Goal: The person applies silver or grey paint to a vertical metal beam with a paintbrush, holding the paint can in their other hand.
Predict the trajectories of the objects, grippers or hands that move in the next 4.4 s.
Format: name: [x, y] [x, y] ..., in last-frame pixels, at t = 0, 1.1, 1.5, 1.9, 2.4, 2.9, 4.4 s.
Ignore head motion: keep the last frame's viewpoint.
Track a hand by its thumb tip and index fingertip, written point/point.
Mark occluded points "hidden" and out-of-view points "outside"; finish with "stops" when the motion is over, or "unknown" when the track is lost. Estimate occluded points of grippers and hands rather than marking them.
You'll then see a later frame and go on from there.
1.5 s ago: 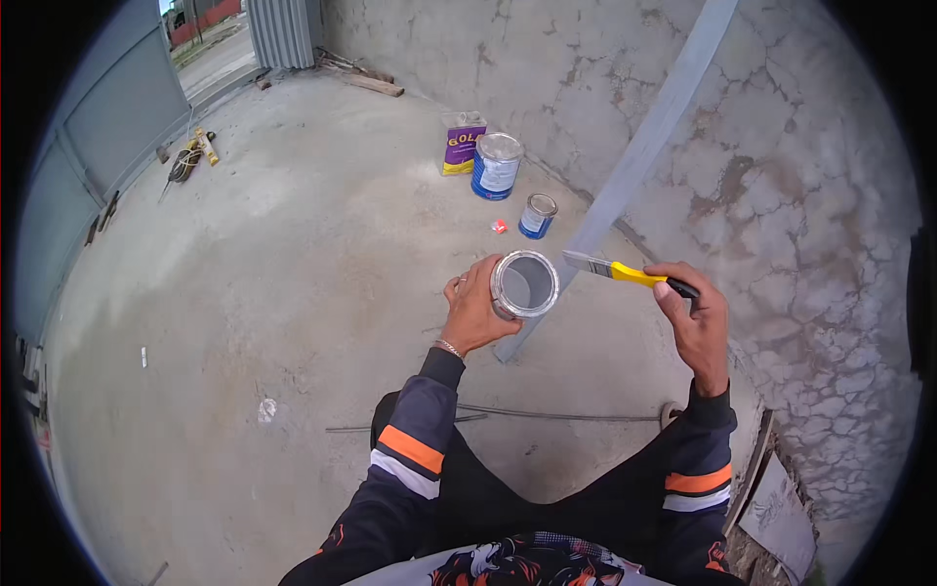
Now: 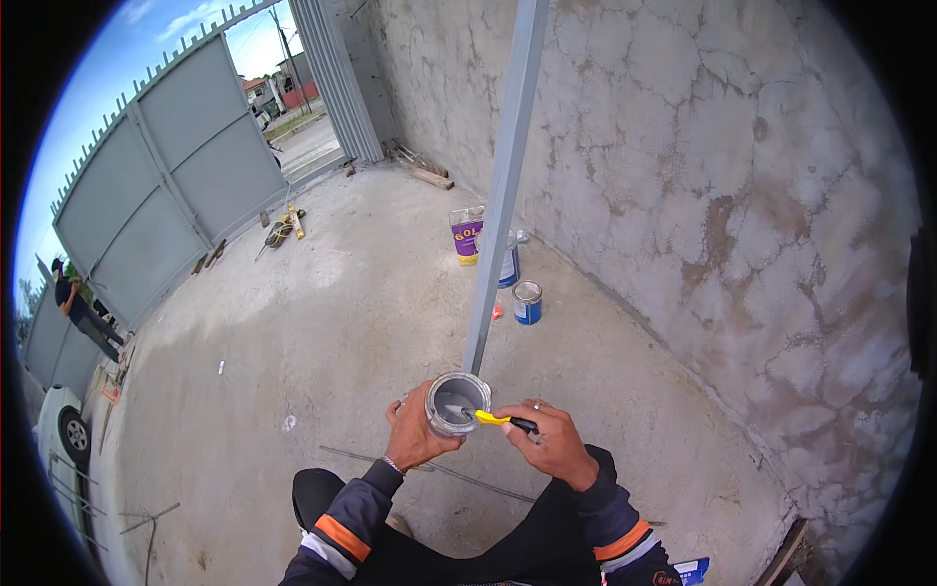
open can of grey paint: [457, 404] [442, 380] [380, 349] [383, 356] [390, 356] [392, 361] [401, 366]
yellow and black paintbrush: [490, 418] [499, 398] [489, 420] [493, 348] [478, 402] [477, 427] hidden
left hand: [463, 439]/[445, 385] [455, 412]/[430, 367] [397, 374]/[375, 342] [401, 384]/[375, 343] [409, 390]/[381, 344] [410, 398]/[382, 348] [409, 409]/[383, 350]
right hand: [506, 428]/[501, 415] [514, 432]/[514, 411] [506, 442]/[501, 425] [508, 370]/[498, 355] [488, 415]/[481, 404] [487, 437]/[480, 428] [478, 442]/[472, 432]

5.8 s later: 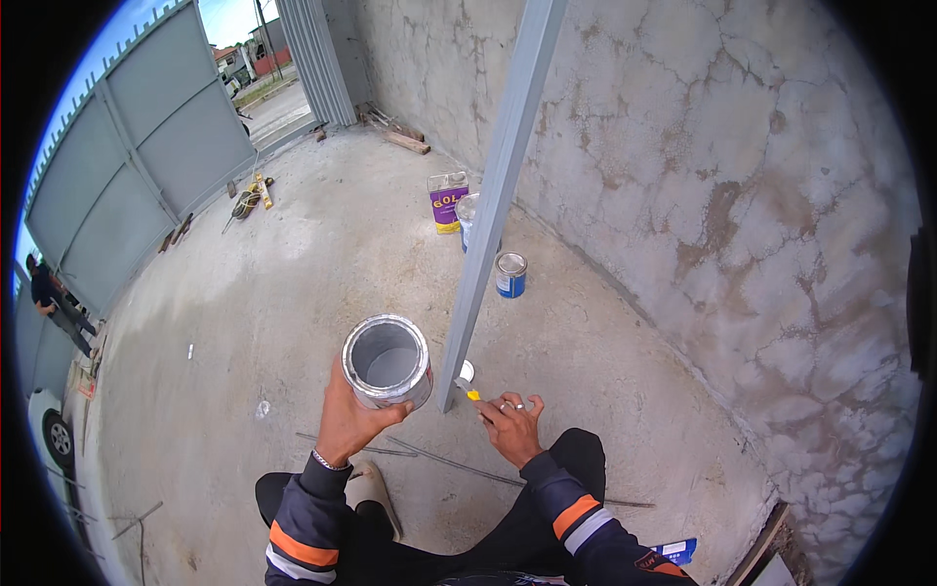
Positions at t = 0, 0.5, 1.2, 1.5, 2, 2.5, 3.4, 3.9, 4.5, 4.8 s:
open can of grey paint: [388, 363] [386, 359] [383, 356] [381, 355] [382, 356] [380, 357] [465, 368] [523, 406] [521, 424] [521, 424]
yellow and black paintbrush: [473, 394] [563, 136] [557, 253] [528, 386] [577, 266] [562, 233] [526, 392] [590, 396] [602, 403] [589, 395]
left hand: [406, 406]/[372, 344] [410, 400]/[370, 337] [408, 398]/[365, 336] [405, 396]/[365, 336] [408, 397]/[365, 336] [407, 399]/[366, 335] [476, 409]/[440, 345] [532, 433]/[506, 391] [508, 448]/[497, 421] [460, 398]/[429, 384]
right hand: [481, 416]/[474, 401] [584, 146]/[577, 133] [566, 285]/[568, 263] [539, 378]/[536, 370] [562, 236]/[558, 233] [539, 205]/[538, 192] [493, 425]/[503, 359] [557, 405]/[579, 368] [577, 403]/[592, 379] [565, 391]/[580, 371]

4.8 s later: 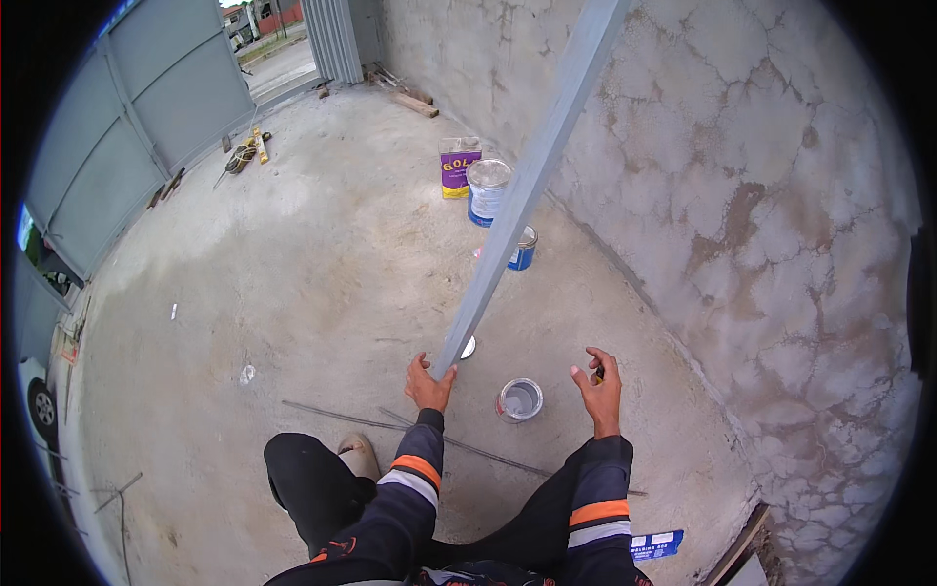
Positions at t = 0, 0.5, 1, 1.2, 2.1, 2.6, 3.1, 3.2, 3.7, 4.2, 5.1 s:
yellow and black paintbrush: [596, 377] [599, 370] [588, 363] [588, 362] [590, 362] [592, 365] [594, 368] [596, 369] [600, 372] [609, 375] [526, 387]
long grey metal beam: [530, 176] [579, 133] [621, 26] outside outside outside outside outside [507, 151] stops
left hand: [456, 370]/[424, 353] [535, 229]/[470, 161] [541, 153]/[498, 78] [541, 153]/[496, 79] [534, 153]/[476, 83] [506, 146]/[454, 83] [498, 146]/[434, 87] [494, 146]/[428, 88] [469, 151]/[404, 109] [502, 427]/[476, 378] [510, 409]/[501, 355]
right hand: [571, 370]/[588, 350] [572, 368]/[592, 348] [561, 367]/[580, 343] [561, 365]/[581, 343] [561, 365]/[583, 341] [565, 368]/[586, 344] [566, 373]/[588, 349] [567, 374]/[590, 350] [585, 376]/[593, 358] [600, 368]/[603, 353] [530, 394]/[529, 383]

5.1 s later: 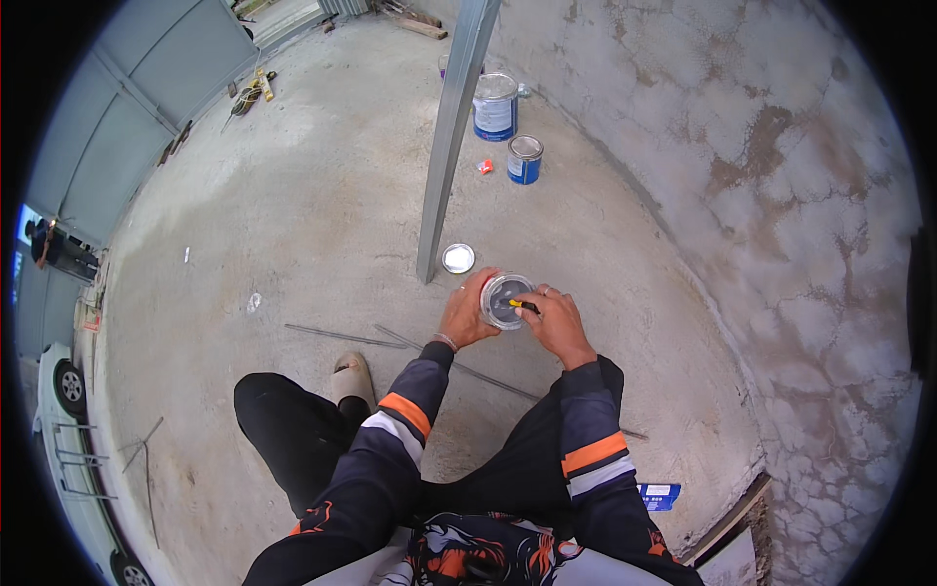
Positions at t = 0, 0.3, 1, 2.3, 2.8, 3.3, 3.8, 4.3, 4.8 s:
open can of grey paint: [507, 300] [475, 286] [420, 209] [352, 181] [353, 181] [348, 179] [338, 172] stops
yellow and black paintbrush: [517, 303] [501, 299] [445, 231] [413, 262] outside [431, 233] [443, 233] [417, 274] [421, 276]
left hand: [502, 327]/[493, 268] [472, 317]/[458, 256] [417, 248]/[400, 189] [360, 207]/[337, 175] [361, 206]/[339, 172] [357, 205]/[334, 171] [347, 201]/[322, 168] stops
right hand: [521, 311]/[520, 299] [514, 301]/[511, 295] [456, 254]/[462, 247] [413, 267]/[419, 251] outside [424, 255]/[429, 244] [432, 251]/[436, 238] [418, 280]/[420, 268] [420, 282]/[424, 270]

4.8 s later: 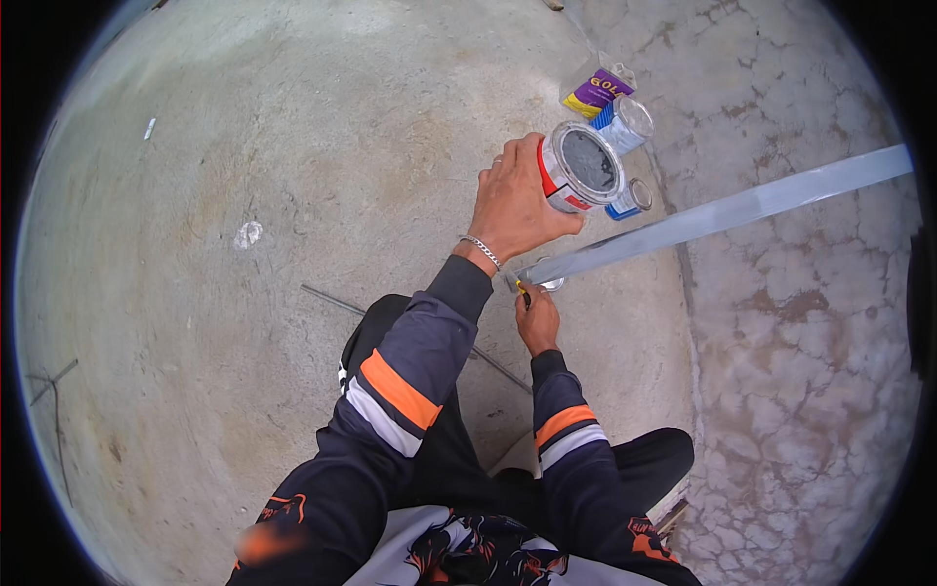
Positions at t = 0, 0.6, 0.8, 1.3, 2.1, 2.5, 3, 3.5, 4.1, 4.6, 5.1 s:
open can of grey paint: [578, 168] [582, 173] [585, 175] [578, 177] [574, 175] [573, 173] [572, 171] [571, 174] [571, 183] [597, 255] [606, 263]
yellow and black paintbrush: [521, 287] [518, 299] [530, 298] [656, 265] [573, 278] [715, 234] [532, 284] [567, 275] [717, 236] [657, 292] [647, 296]
left hand: [573, 220]/[538, 137] [575, 221]/[548, 147] [576, 222]/[548, 147] [576, 224]/[547, 148] [572, 220]/[545, 147] [571, 219]/[545, 145] [570, 219]/[542, 144] [569, 221]/[544, 146] [568, 226]/[547, 153] [567, 286]/[606, 205] [575, 295]/[615, 219]
right hand: [521, 294]/[525, 281] [522, 308]/[525, 293] [522, 310]/[526, 296] [644, 282]/[652, 266] [572, 285]/[575, 273] [687, 257]/[697, 240] [521, 300]/[524, 289] [550, 297]/[554, 283] [711, 252]/[716, 239] [662, 321]/[667, 302] [648, 319]/[650, 301]

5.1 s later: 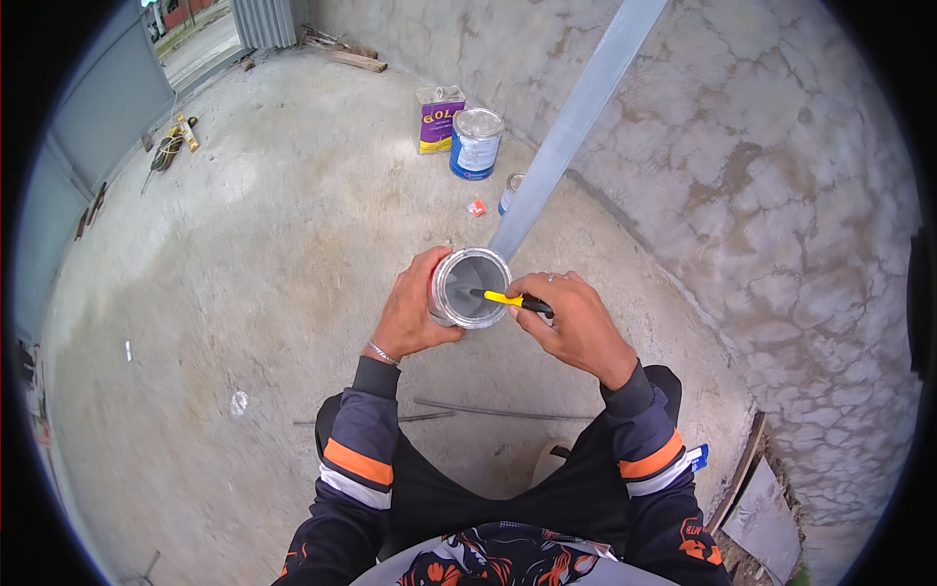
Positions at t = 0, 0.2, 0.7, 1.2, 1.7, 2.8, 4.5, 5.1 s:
open can of grey paint: [470, 289] [473, 284] [464, 276] [465, 275] [426, 272] [414, 278] [425, 278] [418, 275]
yellow and black paintbrush: [504, 299] [517, 306] [534, 303] [529, 309] [542, 319] [494, 343] [486, 326] [497, 321]
left hand: [464, 329]/[451, 249] [472, 325]/[454, 254] [472, 316]/[447, 260] [475, 310]/[451, 257] [447, 301]/[411, 256] [433, 303]/[396, 266] [445, 308]/[409, 264] [438, 305]/[400, 262]
right hand: [518, 318]/[511, 300] [531, 333]/[523, 307] [555, 319]/[548, 303] [544, 327]/[544, 311] [564, 329]/[552, 325] [513, 340]/[507, 339] [504, 323]/[499, 323] [514, 330]/[506, 327]

